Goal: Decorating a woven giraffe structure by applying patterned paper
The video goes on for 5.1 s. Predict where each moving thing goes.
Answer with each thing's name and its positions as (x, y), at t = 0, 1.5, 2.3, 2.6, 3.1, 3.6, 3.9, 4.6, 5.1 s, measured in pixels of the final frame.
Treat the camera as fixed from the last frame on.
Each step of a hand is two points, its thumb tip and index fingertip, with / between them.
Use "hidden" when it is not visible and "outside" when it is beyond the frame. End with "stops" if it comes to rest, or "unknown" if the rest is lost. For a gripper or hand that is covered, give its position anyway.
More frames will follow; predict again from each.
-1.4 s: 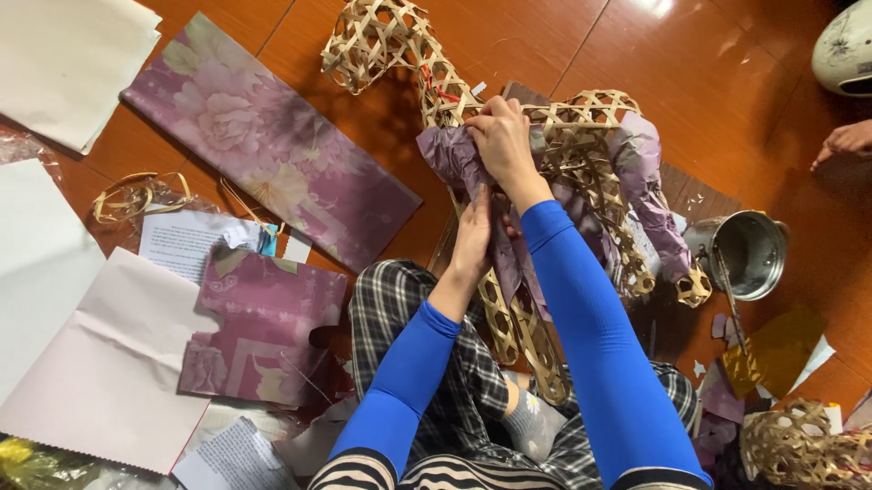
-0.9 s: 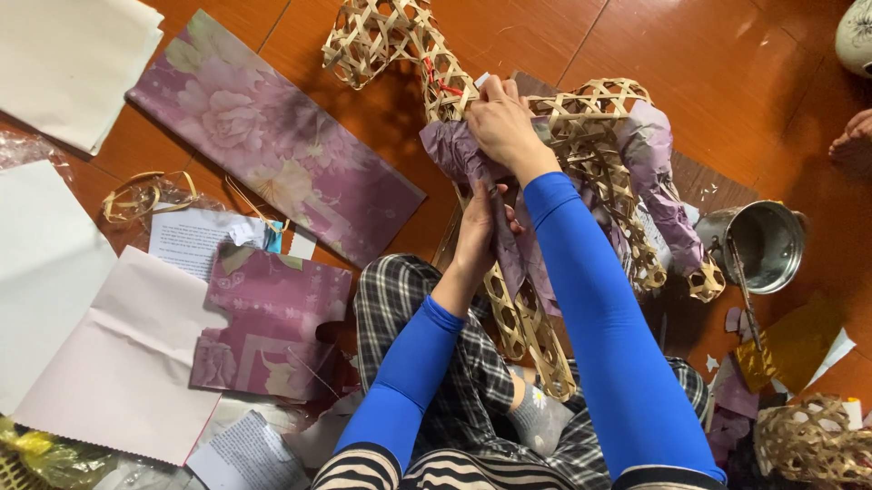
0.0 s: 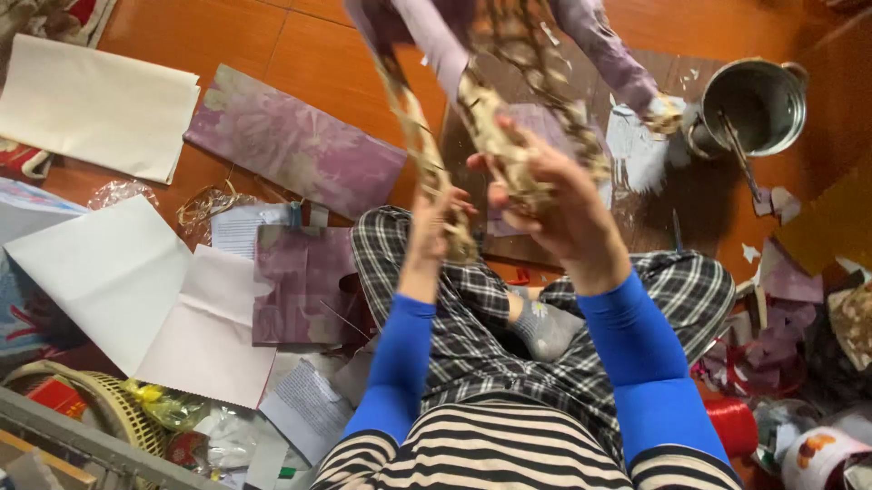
woven bamboo giraffe frame: (470, 34) (325, 64) stops
pair of glue sticks: (738, 157) (705, 135) (695, 144) (697, 151) (590, 153) (499, 155) (504, 231) (545, 171) (580, 138)
purple floral paper square: (538, 177) (538, 177) (523, 171) (521, 172) (516, 172) (525, 177) (520, 191) (517, 187) (515, 185)
left hand: (456, 181)/(453, 175) (463, 210)/(471, 217) (481, 208)/(476, 202) (477, 216)/(475, 206) (486, 210)/(480, 206) (483, 211)/(484, 217) stops
right hand: (533, 161)/(504, 113) (715, 182)/(739, 172) (713, 192)/(718, 189) (665, 199)/(663, 193) (604, 257)/(601, 225) (520, 218)/(515, 181) (517, 298)/(516, 264) (551, 233)/(549, 197) (573, 207)/(578, 178)

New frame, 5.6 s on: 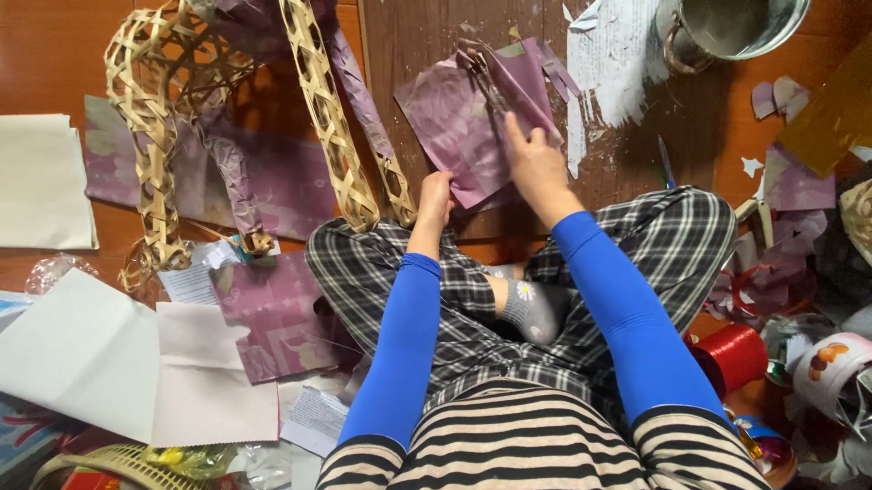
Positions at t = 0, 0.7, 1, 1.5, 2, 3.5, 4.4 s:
pair of glue sticks: (486, 88) (442, 116) (445, 114) (557, 90) (722, 55) stops
purple floral paper square: (470, 122) (489, 101) (486, 103) (490, 103) (474, 112) (403, 117) (397, 119)
left hand: (452, 175)/(453, 174) (451, 170)/(454, 174) (459, 178)/(461, 170) (459, 174)/(460, 167) (458, 166)/(464, 167) (314, 114)/(323, 115) (348, 129)/(347, 135)
right hand: (519, 146)/(507, 110) (490, 157)/(472, 123) (485, 165)/(480, 126) (600, 204)/(597, 179) (534, 156)/(523, 121) outside (370, 30)/outside

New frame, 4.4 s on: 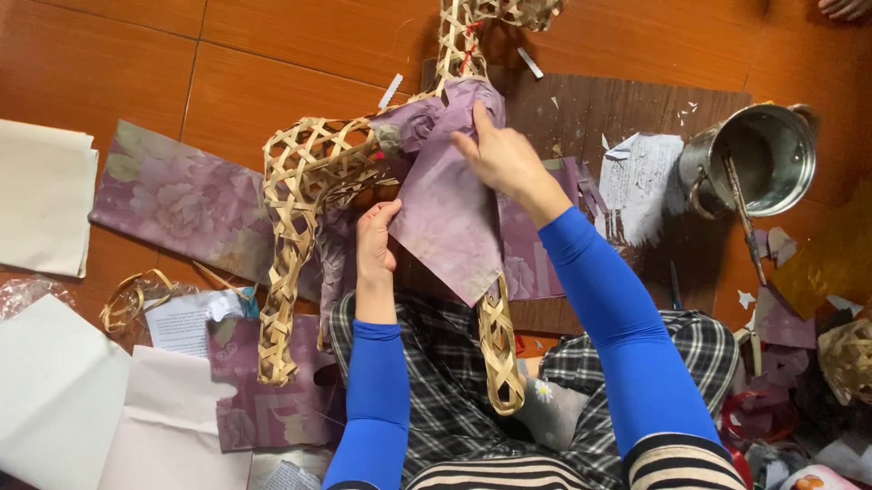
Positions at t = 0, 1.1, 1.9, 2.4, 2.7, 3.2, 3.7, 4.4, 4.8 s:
woven bamboo giraffe frame: (379, 147) (390, 134) (401, 135) (393, 145) (385, 135) (359, 112) (363, 127) (356, 115) (309, 52)
purple floral paper square: (450, 204) (450, 185) (458, 179) (466, 188) (466, 171) (446, 113) (466, 102) (457, 130) (404, 24)
left hand: (396, 201)/(393, 206) (484, 118)/(454, 97) (472, 136)/(449, 89) (472, 143)/(450, 95) (468, 130)/(445, 101) (451, 175)/(441, 157) (502, 139)/(461, 119) (405, 201)/(407, 195) (454, 202)/(457, 200)
right hand: (453, 134)/(473, 111) (438, 166)/(481, 105) (475, 267)/(486, 213) (510, 200)/(483, 181) (473, 188)/(465, 190) (424, 170)/(435, 135) (486, 227)/(476, 201) (479, 275)/(473, 238) (488, 171)/(466, 158)

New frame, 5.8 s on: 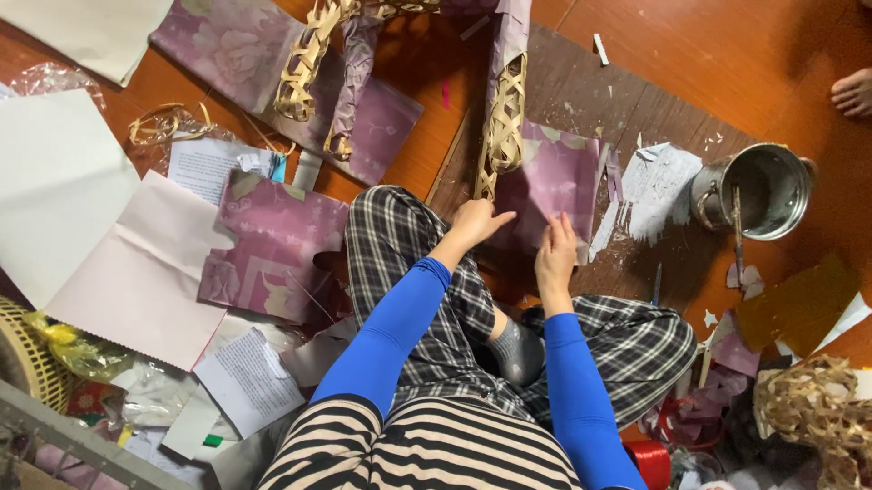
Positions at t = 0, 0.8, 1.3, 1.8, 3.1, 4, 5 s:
pair of glue sticks: (737, 238) (737, 238) (737, 238) (737, 238) (756, 217) (746, 231) (590, 190)
purple floral paper square: (548, 188) (578, 191) (601, 204) (598, 201) (594, 201) (573, 200) (548, 188)
left hand: (514, 214)/(489, 215) (523, 200)/(522, 196) (527, 196)/(527, 187) (520, 200)/(524, 187) (511, 205)/(517, 175) (500, 207)/(502, 185) (497, 215)/(496, 205)
right hand: (545, 225)/(545, 211) (511, 254)/(514, 252) (554, 207)/(566, 193) (640, 189)/(612, 171) (731, 249)/(754, 234) (693, 261)/(687, 253) (569, 246)/(582, 209)

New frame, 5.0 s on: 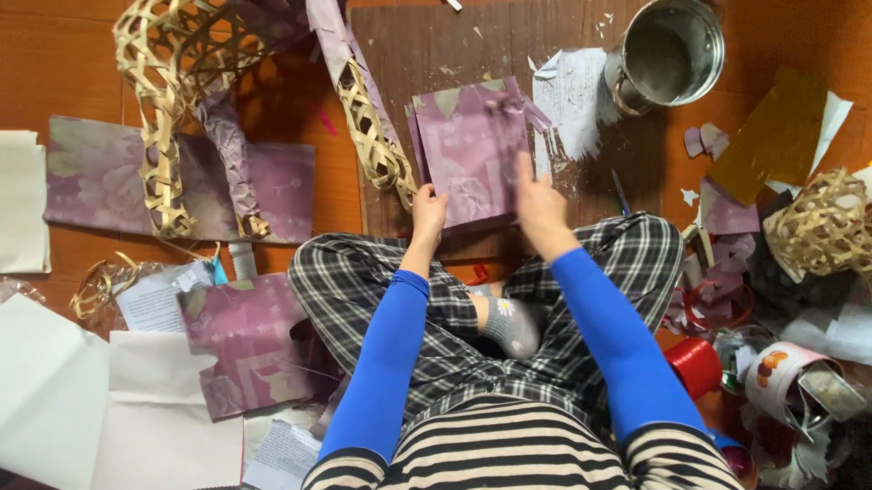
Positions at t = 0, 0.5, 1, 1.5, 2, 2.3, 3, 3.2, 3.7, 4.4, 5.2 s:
woven bamboo giraffe frame: (225, 30) (225, 30) (225, 30) (225, 30) (225, 30) (225, 30) (225, 30) (225, 30) (225, 30) (191, 18) (363, 35)
pair of glue sticks: (510, 133) (460, 208) (504, 176) (478, 127) (444, 132) (454, 158) (566, 77) (633, 53) (608, 91) stops
purple floral paper square: (328, 30) (328, 30) (328, 30) (328, 30) (328, 30) (328, 30) (328, 30) (328, 30) (328, 30) outside outside
purple floral paper square: (471, 152) (469, 145) (472, 147) (466, 147) (473, 149) (468, 150) (470, 146) (464, 138) (464, 136) (500, 174) (537, 181)
left hand: (449, 196)/(444, 187) (439, 187)/(437, 186) (437, 186)/(440, 186) (437, 188)/(440, 187) (439, 190)/(443, 188) (434, 190)/(437, 191) (442, 180)/(444, 177) (447, 173)/(447, 170) (464, 174)/(465, 173) (120, 222)/(152, 197) (364, 186)/(393, 166)
right hand: (526, 191)/(517, 151) (489, 267)/(479, 232) (520, 235)/(515, 199) (504, 180)/(498, 145) (466, 180)/(460, 148) (476, 213)/(470, 186) (550, 106)/(562, 85) (621, 71)/(610, 73) (480, 209)/(482, 168) (577, 187)/(568, 185) (624, 127)/(608, 123)

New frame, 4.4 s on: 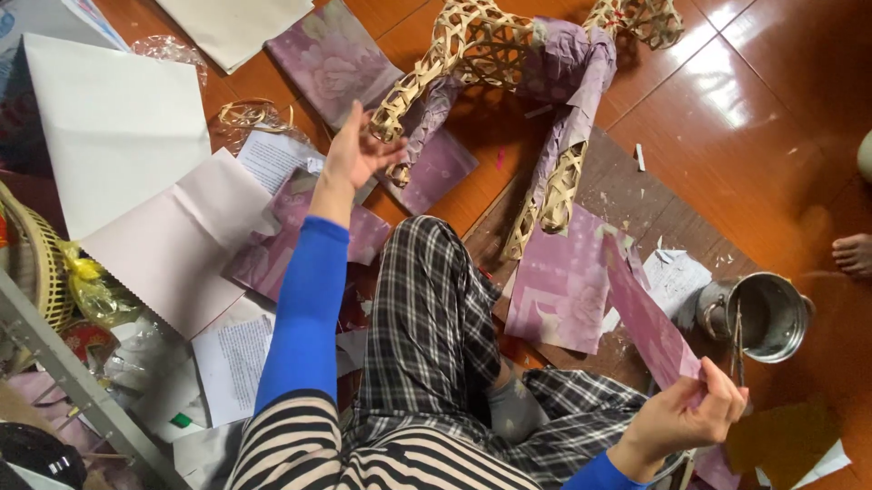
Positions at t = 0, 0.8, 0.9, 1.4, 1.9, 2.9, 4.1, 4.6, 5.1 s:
woven bamboo giraffe frame: (525, 54) (603, 156) (599, 166) (571, 179) (561, 88) stops
purple floral paper square: (586, 95) (716, 200) (714, 212) hidden hidden hidden hidden hidden hidden
purple floral paper square: (647, 316) (663, 341) (692, 334) (625, 293) (595, 279) (574, 263) (588, 271) (581, 265) (584, 262)
notched dark purple patterned paper: (293, 238) (293, 238) (293, 238) (293, 238) (293, 238) (293, 238) (207, 316) (181, 317) (181, 317)
small white paper scrap: hidden (307, 180) (307, 180) (307, 180) (307, 180) (307, 180) (307, 180) (297, 179) (310, 220)
left hand: (357, 105)/(378, 108) (531, 237)/(559, 243) (525, 226)/(558, 238) (522, 224)/(542, 230) (489, 203)/(492, 193) (238, 325)/(241, 335) (200, 324)/(159, 314) (289, 192)/(289, 185) (286, 217)/(292, 209)
right hand: (700, 369)/(699, 362) (757, 359)/(752, 348) (771, 367)/(770, 358) (586, 341)/(585, 326) (563, 325)/(555, 306) (545, 293)/(547, 302) (550, 305)/(550, 299) (548, 304)/(547, 298) (547, 296)/(545, 290)

